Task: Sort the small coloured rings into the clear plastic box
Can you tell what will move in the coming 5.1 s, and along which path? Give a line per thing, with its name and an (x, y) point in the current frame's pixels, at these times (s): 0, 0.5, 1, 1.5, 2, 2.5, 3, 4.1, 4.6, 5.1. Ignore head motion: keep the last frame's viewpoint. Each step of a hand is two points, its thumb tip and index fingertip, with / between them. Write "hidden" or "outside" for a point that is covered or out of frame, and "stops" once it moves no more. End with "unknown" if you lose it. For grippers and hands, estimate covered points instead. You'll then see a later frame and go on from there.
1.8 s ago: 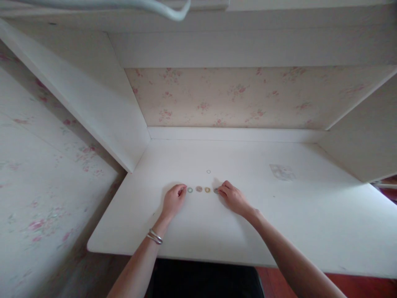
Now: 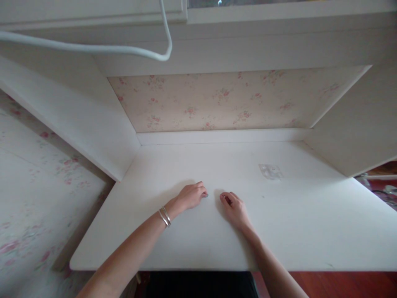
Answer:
clear plastic compartment box: (271, 172) (271, 172) (265, 171) (268, 171) (213, 181) (188, 200) (183, 198) (185, 179) (189, 180) (192, 180)
clear plastic lid: (271, 171) (271, 171) (265, 170) (267, 169) (213, 180) (188, 197) (213, 192) (229, 191) stops
left hand: (207, 195)/(207, 197) (191, 193)/(193, 195) (174, 208)/(176, 209) (174, 208)/(176, 209) (191, 214)/(184, 195) (193, 208)/(185, 187) (187, 207)/(180, 186) (184, 188)/(181, 173) (184, 186)/(186, 181) (184, 188)/(188, 186)
right hand: (223, 197)/(220, 198) (222, 197)/(220, 198) (257, 175)/(266, 166) (265, 173)/(276, 168) (212, 188)/(215, 179) (195, 207)/(192, 198) (224, 185)/(217, 189) (238, 194)/(238, 192) stops

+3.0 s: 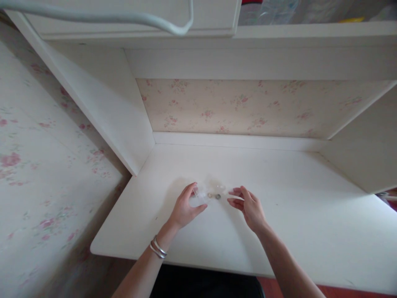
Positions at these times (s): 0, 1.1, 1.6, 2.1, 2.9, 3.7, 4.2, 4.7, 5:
clear plastic compartment box: (198, 196) (198, 179) (203, 180) stops
clear plastic lid: (228, 194) (242, 194) stops
left hand: (205, 205)/(198, 184) (198, 187)/(195, 173) (199, 185)/(200, 180) (200, 187)/(203, 185) (200, 187)/(205, 187) (195, 196)/(197, 198) (198, 198)/(197, 198) (196, 195)/(196, 197) (192, 191)/(192, 194)
right hand: (242, 187)/(234, 191) (253, 198)/(252, 196) (254, 201)/(254, 197) (253, 200)/(253, 197) (224, 202)/(221, 200) stops

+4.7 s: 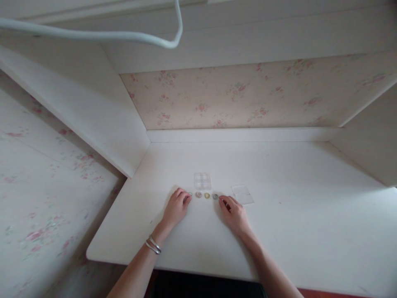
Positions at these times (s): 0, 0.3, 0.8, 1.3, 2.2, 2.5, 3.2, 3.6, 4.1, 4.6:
small green ring: (190, 195) (187, 195) (195, 177) hidden hidden hidden hidden hidden hidden hidden
small green ring: hidden hidden (189, 197) (189, 197) (188, 201) (188, 201) (200, 177) hidden hidden hidden
small green ring: hidden hidden hidden (190, 194) hidden hidden (187, 197) (187, 198) (190, 200) (196, 184)
left hand: (191, 198)/(191, 199) (186, 194)/(187, 196) (194, 176)/(195, 179) (185, 184)/(187, 186) (179, 197)/(182, 199) (179, 197)/(182, 199) (186, 203)/(190, 198) (185, 202)/(187, 203) (188, 203)/(189, 206) (195, 185)/(196, 187)
right hand: (222, 201)/(218, 200) (222, 202)/(218, 200) (221, 200)/(218, 199) (222, 199)/(218, 199) (189, 202)/(190, 204) (191, 202)/(190, 204) (201, 177)/(200, 179) (212, 176)/(211, 177) (221, 199)/(219, 198) (223, 199)/(220, 198)

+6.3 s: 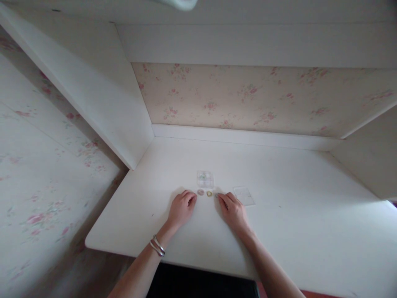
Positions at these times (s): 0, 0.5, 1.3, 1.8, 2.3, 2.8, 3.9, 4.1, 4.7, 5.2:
small blue ring: (216, 195) (213, 177) hidden hidden hidden hidden hidden hidden hidden hidden
small blue ring: hidden (217, 195) (217, 195) (220, 195) (220, 195) (211, 175) hidden hidden hidden hidden
small blue ring: hidden hidden hidden hidden hidden (220, 196) (217, 195) (217, 195) (210, 175) hidden
left hand: (195, 198)/(197, 199) (195, 198)/(197, 201) (202, 204)/(204, 206) (221, 201)/(221, 199) (222, 198)/(221, 200) (212, 174)/(213, 176) (207, 207)/(210, 208) (206, 210)/(209, 211) (205, 214)/(208, 215) (206, 214)/(210, 214)
right hand: (221, 199)/(217, 197) (215, 179)/(212, 178) (229, 199)/(225, 198) (231, 198)/(227, 197) (231, 198)/(226, 197) (229, 198)/(224, 198) (221, 200)/(216, 197) (220, 199)/(216, 198) (212, 176)/(210, 177) (227, 187)/(223, 188)

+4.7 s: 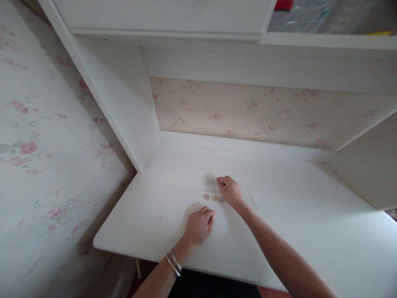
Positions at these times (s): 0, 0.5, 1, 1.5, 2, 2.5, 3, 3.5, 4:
small blue ring: (221, 199) (221, 199) (225, 199) (225, 198) (217, 180) hidden hidden hidden hidden
small blue ring: hidden hidden hidden hidden (225, 198) (225, 198) (223, 198) (228, 194) (216, 179)
left hand: (213, 216)/(216, 218) (214, 217)/(217, 217) (224, 203)/(225, 201) (225, 197)/(226, 199) (216, 179)/(216, 180) (215, 198)/(216, 198) (214, 210)/(217, 211) stops
right hand: (219, 180)/(216, 181) (233, 191)/(229, 192) (235, 204)/(231, 204) (237, 204)/(231, 204) (237, 204)/(231, 204) (231, 204)/(225, 202) (227, 200)/(223, 201) (231, 195)/(227, 195) (218, 180)/(215, 181)

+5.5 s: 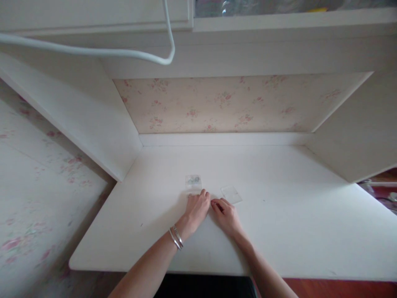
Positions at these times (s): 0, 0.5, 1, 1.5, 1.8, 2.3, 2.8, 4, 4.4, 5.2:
small blue ring: (207, 195) (198, 178) hidden hidden hidden hidden hidden hidden hidden hidden
small pink ring: hidden hidden hidden hidden hidden hidden (190, 197) (188, 197) (189, 195) (189, 188)
left hand: (205, 199)/(208, 199) (198, 177)/(198, 178) (188, 190)/(190, 190) (187, 198)/(190, 197) (189, 198)/(191, 198) (190, 199)/(191, 199) (188, 194)/(190, 194) (184, 201)/(187, 202) (184, 202)/(187, 202) (186, 203)/(190, 204)
right hand: (214, 203)/(210, 204) (213, 204)/(209, 206) (213, 205)/(209, 207) (211, 207)/(208, 207) (211, 207)/(207, 209) (210, 207)/(207, 208) (211, 207)/(207, 208) (191, 198)/(192, 201) (193, 197)/(191, 198) (205, 194)/(202, 195)

